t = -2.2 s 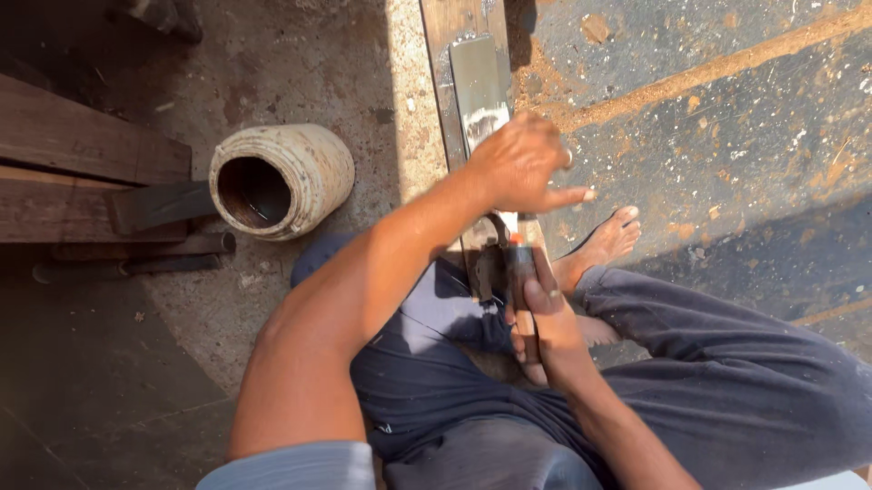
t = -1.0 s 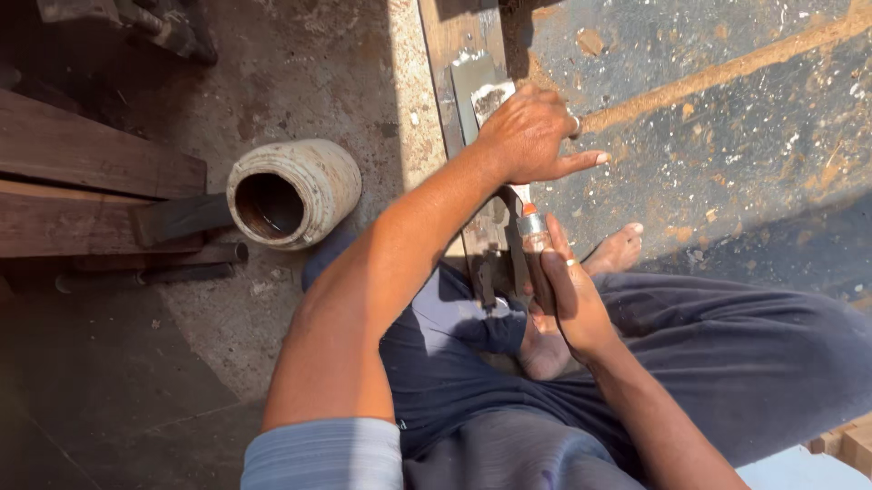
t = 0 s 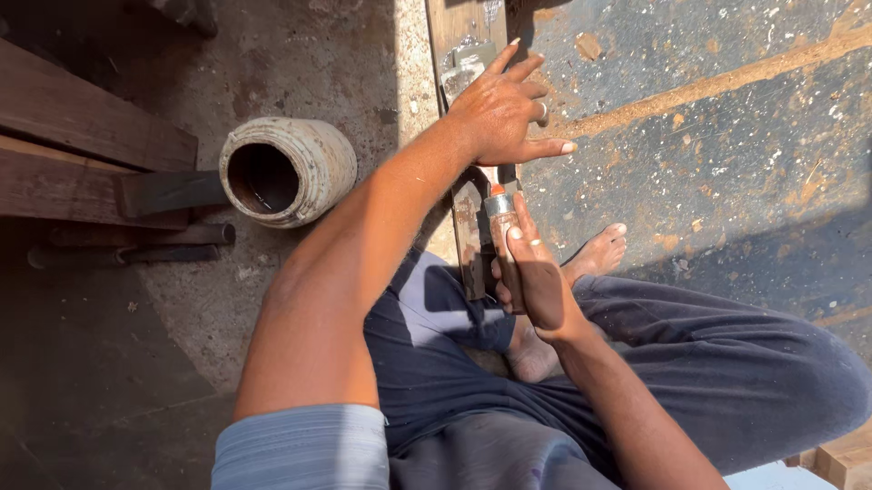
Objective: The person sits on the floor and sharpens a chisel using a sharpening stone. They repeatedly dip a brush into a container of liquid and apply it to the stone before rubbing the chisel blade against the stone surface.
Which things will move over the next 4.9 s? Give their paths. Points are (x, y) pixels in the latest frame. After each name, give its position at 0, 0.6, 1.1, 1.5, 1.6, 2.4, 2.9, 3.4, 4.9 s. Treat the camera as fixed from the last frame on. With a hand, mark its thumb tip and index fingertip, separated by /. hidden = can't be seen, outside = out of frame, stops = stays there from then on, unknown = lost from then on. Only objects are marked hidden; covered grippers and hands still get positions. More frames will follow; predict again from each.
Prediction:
wide orange chisel with wooden handle: (490, 176) (497, 169) (505, 175) (514, 190) (513, 178) (516, 181) (527, 157) (504, 179) (496, 191)
left hand: (570, 153)/(532, 124) (581, 153)/(541, 130) (587, 160)/(541, 142) (597, 150)/(542, 140) (593, 160)/(537, 154) (608, 155)/(551, 151) (617, 126)/(557, 125) (585, 172)/(563, 130) (578, 174)/(555, 132)
right hand: (518, 241)/(512, 241) (529, 244)/(524, 231) (534, 255)/(529, 239) (539, 248)/(540, 215) (542, 255)/(542, 221) (542, 246)/(536, 216) (549, 221)/(540, 213) (531, 253)/(518, 254) (518, 259)/(522, 221)

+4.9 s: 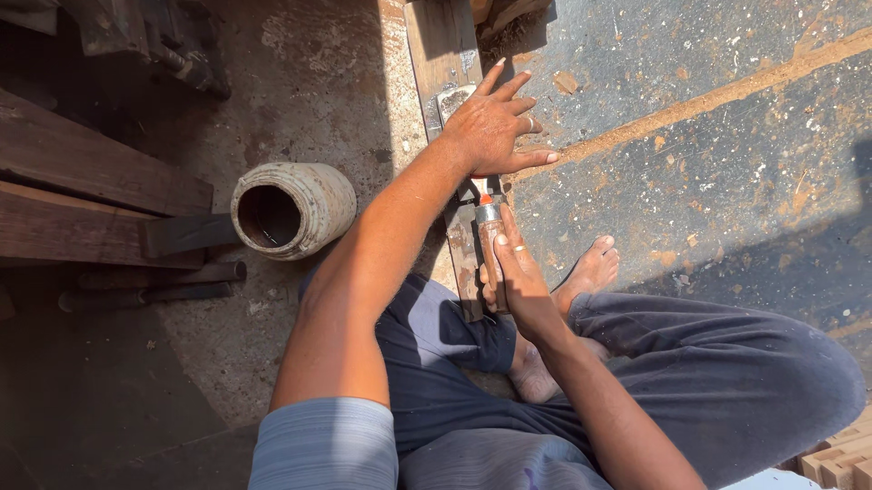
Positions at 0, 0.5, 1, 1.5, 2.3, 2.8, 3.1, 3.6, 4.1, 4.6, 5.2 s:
wide orange chisel with wooden handle: (481, 188) (487, 223) (497, 188) (505, 165) (504, 236) (499, 245) (482, 182) (482, 181) (496, 191) (493, 155) (588, 355)
left hand: (554, 167)/(533, 136) (556, 199)/(532, 168) (568, 146)/(531, 135) (583, 129)/(543, 125) (578, 200)/(545, 182) (563, 217)/(538, 195) (556, 148)/(524, 125) (555, 166)/(526, 143) (566, 170)/(539, 144) (569, 138)/(537, 117) (471, 266)/(465, 218)
right hand: (504, 244)/(508, 215) (510, 278)/(493, 301) (521, 239)/(525, 215) (529, 232)/(536, 207) (522, 266)/(526, 241) (517, 284)/(522, 255) (513, 238)/(512, 228) (511, 254)/(511, 229) (521, 258)/(519, 237) (517, 228)/(524, 197) (590, 473)/(552, 377)

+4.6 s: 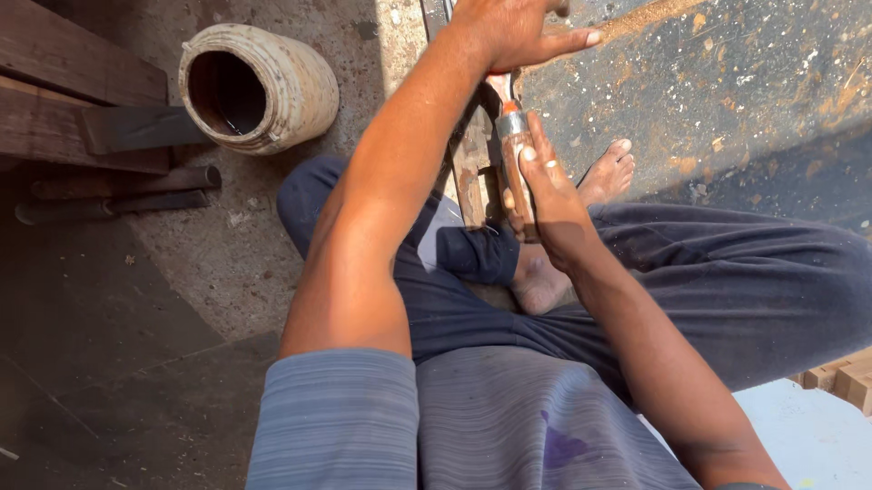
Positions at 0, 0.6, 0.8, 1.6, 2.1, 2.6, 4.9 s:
wide orange chisel with wooden handle: (503, 90) (601, 309) (593, 307) (672, 426) (658, 427) (609, 406) (708, 250)
left hand: (591, 70)/(553, 47) (482, 210)/(476, 157) (550, 272)/(560, 216) (753, 442)/(750, 398) (738, 451)/(765, 399) (627, 419)/(635, 386) unknown
right hand: (529, 173)/(536, 139) (597, 425)/(560, 331) (588, 402)/(564, 330) (642, 453)/(609, 432) (626, 450)/(594, 427) (603, 420)/(569, 384) (580, 282)/(579, 244)

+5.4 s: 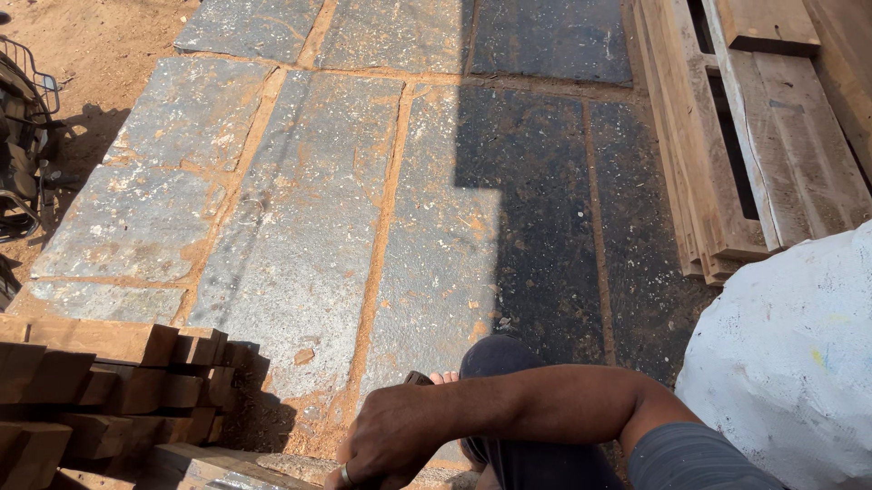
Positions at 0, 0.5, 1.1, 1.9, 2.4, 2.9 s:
wide orange chisel with wooden handle: (414, 384) outside outside (307, 426) (312, 418) (247, 394)
right hand: outside/(332, 485) (359, 484)/(319, 485) (380, 480)/(354, 439) (367, 394)/(342, 379) (365, 399)/(346, 377) (315, 379)/(286, 364)

